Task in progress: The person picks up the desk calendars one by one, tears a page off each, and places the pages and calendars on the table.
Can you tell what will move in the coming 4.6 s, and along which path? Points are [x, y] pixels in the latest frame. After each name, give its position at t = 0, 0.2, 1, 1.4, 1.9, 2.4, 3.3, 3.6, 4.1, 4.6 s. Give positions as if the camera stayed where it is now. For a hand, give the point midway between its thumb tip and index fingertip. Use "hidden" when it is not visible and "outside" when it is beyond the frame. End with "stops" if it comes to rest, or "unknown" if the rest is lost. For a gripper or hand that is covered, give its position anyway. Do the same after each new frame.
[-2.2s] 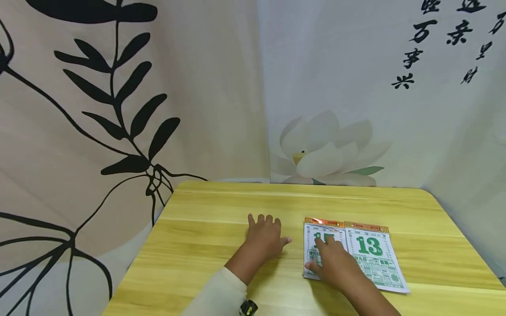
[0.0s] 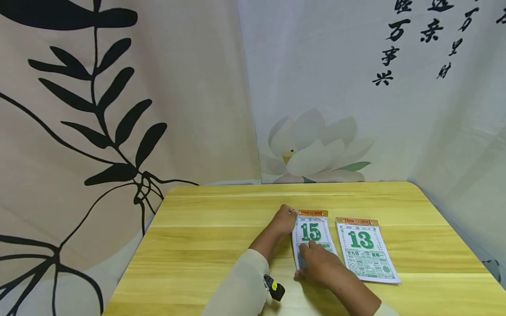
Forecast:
tear-off calendar with red-gold binding: [314, 241] [312, 239] [295, 232] [287, 224] [278, 215] [275, 211] [285, 212] stops
calendar page with green number 15: [314, 243] [312, 241] [295, 234] [288, 226] [279, 216] [276, 213] [286, 214] stops
left hand: [291, 211] [288, 209] [268, 202] [257, 198] [246, 191] [243, 187] [252, 190] stops
right hand: [293, 265] [293, 264] [286, 264] [277, 263] [268, 262] [268, 248] [274, 239] [276, 238] [281, 235] [290, 238]

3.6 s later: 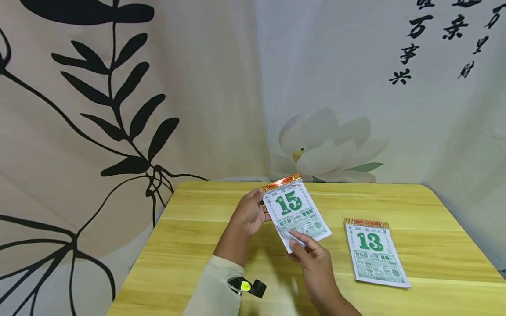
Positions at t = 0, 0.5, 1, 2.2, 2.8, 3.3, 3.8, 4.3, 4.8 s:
tear-off calendar with red-gold binding: [296, 212] [294, 212] [292, 212] [292, 212] [290, 212] [289, 213] [287, 215] [284, 217] [282, 217]
right hand: [284, 235] [289, 233] [298, 236] [290, 231] [280, 234] [280, 235] [279, 235] [282, 233] [288, 230]

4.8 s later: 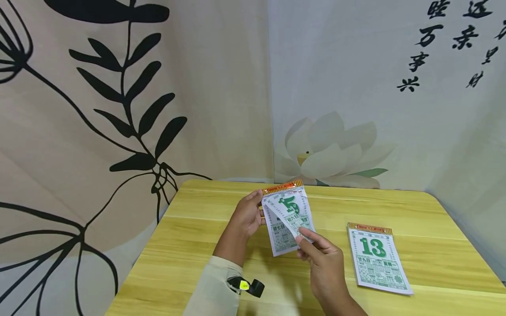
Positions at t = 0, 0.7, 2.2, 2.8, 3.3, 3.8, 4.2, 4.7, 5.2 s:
tear-off calendar with red-gold binding: [286, 219] [282, 217] [273, 221] [264, 225] [255, 229] [250, 234] [249, 239] stops
calendar page with green number 15: [295, 216] [309, 209] [341, 205] [334, 209] [322, 215] [311, 229] [303, 236] [296, 240] [289, 242]
left hand: [261, 189] [257, 188] [247, 191] [240, 192] [232, 195] [230, 201] [227, 206] [230, 206] [232, 206]
right hand: [292, 231] [305, 228] [331, 214] [323, 216] [309, 220] [296, 229] [289, 237] [279, 246] [270, 253]

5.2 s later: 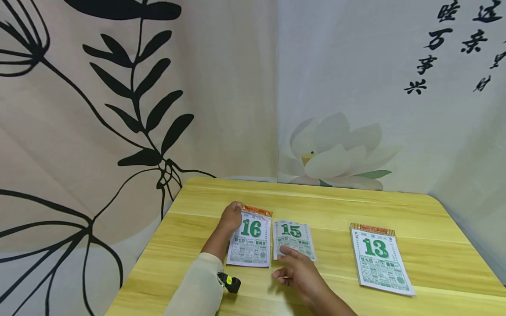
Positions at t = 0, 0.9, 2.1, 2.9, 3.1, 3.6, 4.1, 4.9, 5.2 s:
left hand: [237, 204] [236, 202] [240, 205] [261, 211] [266, 213] [279, 216] [286, 217] [302, 219] [312, 222]
right hand: [275, 251] [269, 258] [274, 256] [287, 249] [295, 247] [313, 241] [329, 236] [342, 239] [339, 250]

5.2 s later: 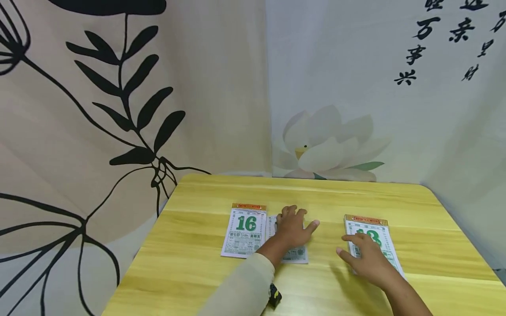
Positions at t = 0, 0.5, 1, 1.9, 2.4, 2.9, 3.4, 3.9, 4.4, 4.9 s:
tear-off calendar with green number 13: [372, 248] [372, 248] [372, 248] [372, 248] [374, 247] [370, 247] [367, 247] [368, 245] [364, 236] [348, 221]
left hand: [306, 215] [321, 217] [339, 222] [351, 220] [350, 214] [342, 216] [343, 216] [341, 210] [333, 202] [312, 193]
right hand: [333, 241] [335, 249] [339, 254] [344, 260] [343, 263] [342, 266] [340, 267] [344, 263] [351, 251] [350, 244]

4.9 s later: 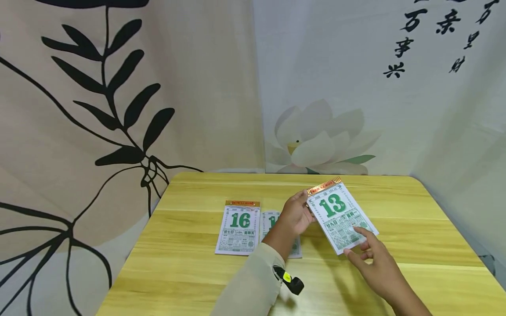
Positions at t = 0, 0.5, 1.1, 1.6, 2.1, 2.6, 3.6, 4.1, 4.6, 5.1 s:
tear-off calendar with green number 13: [341, 215] [328, 212] [325, 213] [323, 213] [321, 214] [322, 213] [324, 214] stops
left hand: [305, 188] [291, 188] [287, 188] stops
right hand: [343, 237] [335, 239] [323, 238] [315, 237] [319, 237] [323, 238] [324, 238] [316, 233] [312, 234] [311, 237]

